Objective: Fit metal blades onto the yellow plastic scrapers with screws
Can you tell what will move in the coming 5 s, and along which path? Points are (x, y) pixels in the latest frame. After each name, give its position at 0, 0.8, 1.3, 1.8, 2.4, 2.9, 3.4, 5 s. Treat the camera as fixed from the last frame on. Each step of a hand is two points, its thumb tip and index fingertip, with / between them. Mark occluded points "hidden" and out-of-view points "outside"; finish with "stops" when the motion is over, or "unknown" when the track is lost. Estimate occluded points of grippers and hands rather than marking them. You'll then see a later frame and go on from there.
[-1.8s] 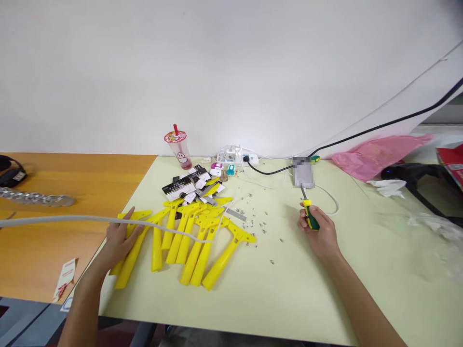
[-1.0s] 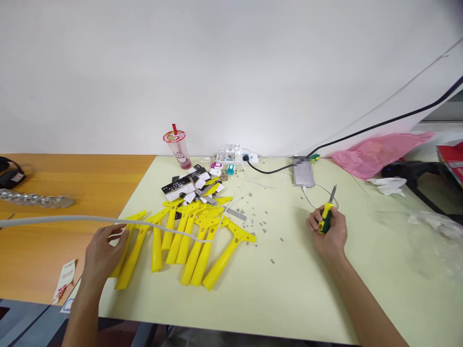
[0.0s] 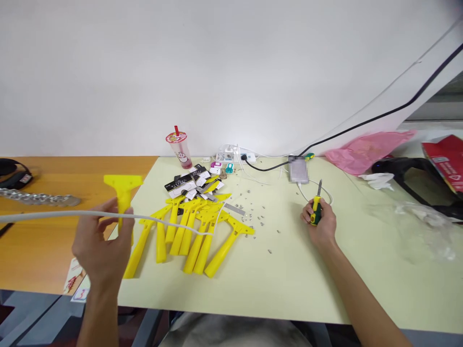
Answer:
yellow plastic scraper: (170, 226) (250, 204) (293, 223) (295, 228) (295, 226) (293, 225) (292, 223) hidden
green and yellow screwdriver: (316, 203) (279, 195) (301, 208) (299, 211) (299, 209) (298, 209) (297, 210) hidden
right hand: (319, 197)/(312, 204) (252, 203)/(260, 198) (292, 196)/(290, 205) stops

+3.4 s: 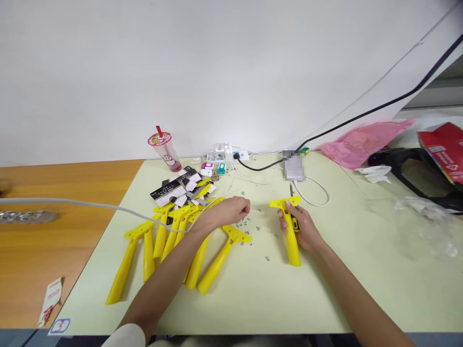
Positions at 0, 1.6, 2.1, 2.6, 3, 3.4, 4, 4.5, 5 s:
yellow plastic scraper: (290, 229) hidden (315, 180) (320, 176) (326, 170) stops
green and yellow screwdriver: (294, 214) hidden (319, 153) (326, 146) (335, 138) stops
left hand: (242, 213)/(246, 217) (251, 201)/(251, 204) (232, 180)/(230, 174) (236, 180)/(243, 183) (233, 212)/(234, 217) (225, 213)/(225, 210) (193, 210)/(200, 207) (188, 204)/(202, 192) (198, 191)/(199, 188)

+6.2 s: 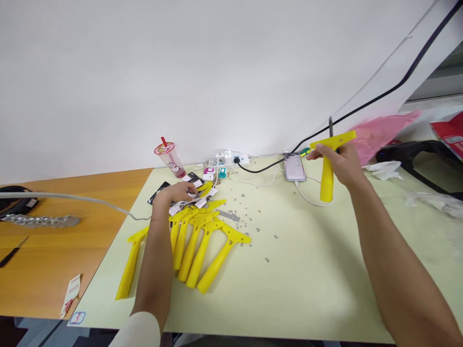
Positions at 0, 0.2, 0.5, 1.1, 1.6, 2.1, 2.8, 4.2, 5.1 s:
yellow plastic scraper: (328, 166) (328, 166) (328, 166) (330, 164) (298, 219) (275, 240) (274, 233) (286, 242) (283, 242)
green and yellow screwdriver: (331, 131) (331, 132) (330, 132) (333, 129) (304, 177) (276, 225) (280, 224) (287, 225) (283, 221)
metal scraper blade: (195, 198) (198, 196) hidden hidden hidden (243, 190) (245, 191) (253, 210) (252, 211)
small yellow clamp plate: (205, 186) (205, 186) (205, 186) (206, 188) (208, 167) (250, 193) (252, 188) (268, 215) (266, 222)
left hand: (193, 199)/(197, 195) (198, 199)/(195, 197) (202, 178)/(202, 181) (207, 188)/(203, 184) (209, 169)/(207, 172) (253, 191)/(247, 195) (249, 189)/(249, 192) (250, 206)/(268, 217) (263, 215)/(269, 223)
right hand: (316, 147)/(312, 155) (315, 147)/(312, 154) (315, 147)/(312, 155) (316, 144)/(313, 154) (285, 190)/(292, 207) (263, 219)/(266, 223) (272, 218)/(264, 216) (276, 213)/(272, 226) (268, 227)/(272, 229)

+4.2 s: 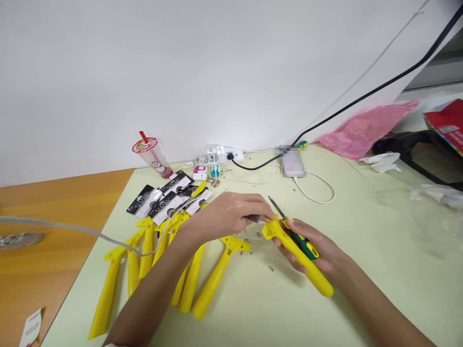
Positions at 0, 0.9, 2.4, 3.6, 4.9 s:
yellow plastic scraper: (295, 254) (290, 252) (269, 239) (282, 240) (281, 241)
green and yellow screwdriver: (295, 232) (288, 226) (275, 215) (285, 213) (285, 214)
metal scraper blade: (255, 218) (254, 218) (241, 199) (250, 186) (267, 203)
small yellow clamp plate: (273, 223) (271, 230) (261, 202) (264, 206) (268, 208)
left hand: (251, 212)/(273, 225) (268, 223)/(274, 231) (258, 202)/(255, 207) (254, 193)/(253, 190) (270, 207)/(268, 212)
right hand: (282, 218)/(277, 233) (272, 235)/(275, 236) (257, 217)/(259, 215) (267, 212)/(271, 221) (268, 213)/(272, 222)

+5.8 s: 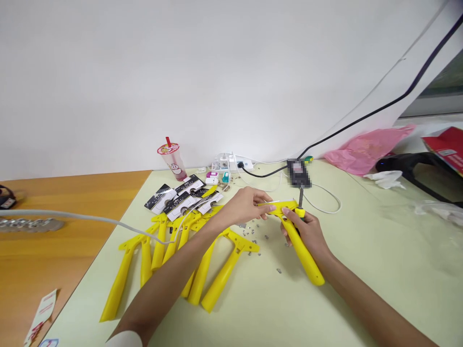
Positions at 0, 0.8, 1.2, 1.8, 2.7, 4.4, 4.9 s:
yellow plastic scraper: (295, 240) (292, 236) (293, 236) (297, 162) (284, 209) (282, 247) (301, 190)
green and yellow screwdriver: (300, 212) (296, 213) (299, 212) (304, 198) hidden (283, 216) (299, 209)
metal scraper blade: (275, 201) (269, 200) (269, 199) (222, 145) hidden hidden hidden
small yellow clamp plate: (283, 206) (279, 204) (282, 203) (239, 133) (258, 176) (259, 221) (251, 160)
left hand: (282, 209)/(275, 207) (279, 209)/(273, 205) (281, 207)/(271, 202) (235, 150)/(227, 143) (253, 186)/(247, 178) (259, 227)/(256, 220) (246, 175)/(244, 160)
right hand: (281, 207)/(286, 221) (279, 210)/(276, 218) (285, 205)/(279, 217) (296, 197)/(299, 204) unknown

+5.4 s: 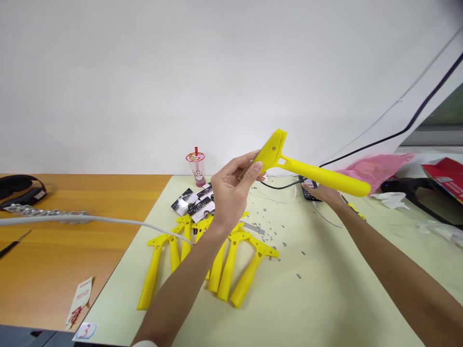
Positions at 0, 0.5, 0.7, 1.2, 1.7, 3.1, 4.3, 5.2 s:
yellow plastic scraper: (307, 171) (291, 175) (292, 182) (294, 218) (293, 226) (281, 197) (269, 208) (273, 210)
metal scraper blade: hidden (251, 161) (256, 166) hidden hidden (271, 169) (285, 187) (286, 183)
small yellow clamp plate: (268, 152) (267, 156) (270, 162) (282, 194) (285, 203) (275, 177) (281, 191) (284, 189)
left hand: (266, 163)/(263, 151) (260, 166)/(263, 154) (265, 170)/(268, 159) (280, 195)/(279, 191) (285, 204)/(282, 201) (276, 180)/(273, 180) (285, 190)/(281, 186) (289, 192)/(284, 192)

